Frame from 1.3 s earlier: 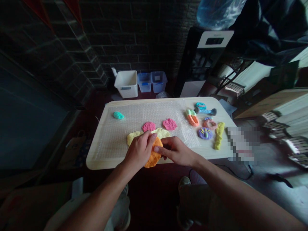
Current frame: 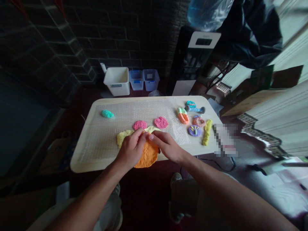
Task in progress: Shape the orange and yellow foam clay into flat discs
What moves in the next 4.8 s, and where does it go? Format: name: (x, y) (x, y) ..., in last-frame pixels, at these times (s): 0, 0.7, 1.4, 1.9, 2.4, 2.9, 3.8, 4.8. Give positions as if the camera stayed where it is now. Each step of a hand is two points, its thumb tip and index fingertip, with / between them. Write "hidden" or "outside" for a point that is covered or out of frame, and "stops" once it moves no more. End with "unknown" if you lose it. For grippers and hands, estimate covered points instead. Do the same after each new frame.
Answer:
orange foam clay disc: (147, 152) (147, 154) (152, 150) (149, 144) (149, 148) (148, 147) (150, 146) (149, 143)
left hand: (147, 133)/(146, 142) (146, 130)/(147, 141) (154, 139)/(151, 141) (153, 137)/(152, 137) (151, 136)/(152, 136) (151, 137)/(151, 134) (155, 140)/(151, 143) (152, 138)/(149, 142)
right hand: (147, 136)/(152, 146) (148, 136)/(152, 145) (152, 132)/(154, 138) (152, 133)/(153, 134) (150, 135)/(152, 137) (151, 137)/(152, 137) (151, 136)/(152, 138) (150, 140)/(153, 140)

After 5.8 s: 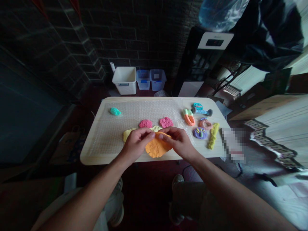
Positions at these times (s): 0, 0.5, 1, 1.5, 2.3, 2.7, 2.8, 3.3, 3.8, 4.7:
orange foam clay disc: (158, 145) (158, 150) (158, 149) (157, 150) (154, 148) (157, 145) (159, 145) (149, 143) (135, 151) (169, 139)
left hand: (157, 133)/(156, 138) (160, 140)/(159, 142) (162, 140)/(158, 137) (162, 141)/(160, 139) (156, 133)/(155, 138) (163, 139)/(159, 135) (164, 138)/(159, 135) (150, 129)/(151, 134) (128, 127)/(132, 142) (170, 104)/(163, 123)
right hand: (159, 136)/(158, 137) (157, 138)/(159, 139) (159, 138)/(159, 138) (158, 139)/(158, 139) (157, 138)/(158, 142) (159, 138)/(159, 138) (161, 138)/(161, 139) (151, 123)/(155, 136) (131, 118)/(143, 140) (177, 102)/(172, 127)

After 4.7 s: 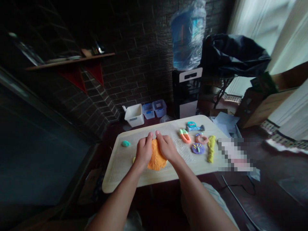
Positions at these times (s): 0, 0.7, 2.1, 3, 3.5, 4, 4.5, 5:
orange foam clay disc: (156, 155) (145, 151) (149, 147) (145, 148) (145, 141) (147, 139) (146, 142) (151, 147)
left hand: (152, 132)/(153, 145) (140, 136)/(144, 146) (145, 137)/(147, 139) (142, 137)/(143, 142) (140, 136)/(141, 136) (147, 139)/(145, 140) (145, 138)/(146, 140) (147, 139)/(148, 145)
right hand: (155, 130)/(158, 147) (142, 134)/(147, 147) (146, 138)/(148, 142) (144, 139)/(147, 144) (146, 138)/(148, 140) (148, 136)/(151, 137) (146, 137)/(147, 141) (151, 135)/(151, 142)

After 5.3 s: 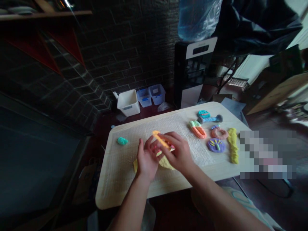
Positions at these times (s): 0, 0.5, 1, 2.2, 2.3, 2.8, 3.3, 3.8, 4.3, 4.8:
orange foam clay disc: (162, 141) (150, 153) (155, 149) (157, 160) stops
left hand: (142, 137)/(154, 136) (134, 135)/(157, 137) (156, 144)/(157, 140) (158, 146)/(160, 146) (158, 147)/(160, 146) (158, 145)/(160, 147) stops
right hand: (158, 146)/(155, 139) (155, 147)/(155, 140) (159, 140)/(156, 136) (157, 153)/(153, 142) (157, 155)/(154, 140) (157, 153)/(152, 143) (158, 151)/(154, 141) stops

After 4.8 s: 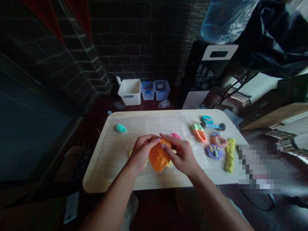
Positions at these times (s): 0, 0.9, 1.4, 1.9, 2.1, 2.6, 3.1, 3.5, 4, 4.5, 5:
orange foam clay disc: (159, 155) (161, 154) (161, 153) (160, 153) (161, 152) (163, 150) (163, 153) (158, 155) (156, 159) (153, 161) (151, 158)
left hand: (162, 139)/(163, 140) (165, 141)/(166, 142) (165, 141)/(165, 142) (164, 140)/(164, 142) (165, 141)/(165, 143) (163, 138)/(164, 139) (166, 144)/(167, 143) (163, 140)/(162, 144) (160, 143)/(163, 145) (158, 144)/(161, 147) (158, 143)/(158, 142)
right hand: (163, 146)/(158, 136) (162, 145)/(158, 137) (165, 145)/(161, 134) (164, 144)/(161, 135) (164, 144)/(161, 135) (166, 142)/(165, 133) (164, 146)/(160, 138) (163, 145)/(159, 136) (162, 147)/(157, 139) (157, 147)/(154, 138) (159, 147)/(155, 138)

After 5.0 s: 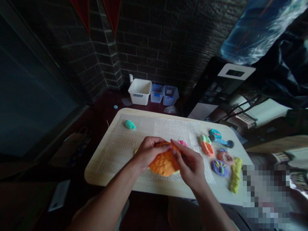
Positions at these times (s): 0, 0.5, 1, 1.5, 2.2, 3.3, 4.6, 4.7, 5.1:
orange foam clay disc: (164, 161) (164, 164) (167, 154) (168, 157) (171, 158) (169, 160) (170, 145) (175, 143) (174, 153)
left hand: (174, 147)/(172, 146) (174, 149)/(173, 149) (174, 145)/(171, 144) (177, 146)/(174, 142) (175, 143)/(173, 146) (176, 147)/(175, 147) (171, 140)/(168, 136) (171, 141)/(168, 135) (176, 149)/(175, 145)
right hand: (174, 151)/(170, 142) (171, 153)/(166, 143) (174, 152)/(172, 142) (179, 147)/(175, 144) (177, 149)/(173, 148) (175, 150)/(169, 143) (179, 146)/(179, 139) (183, 144)/(183, 140) (179, 147)/(176, 139)

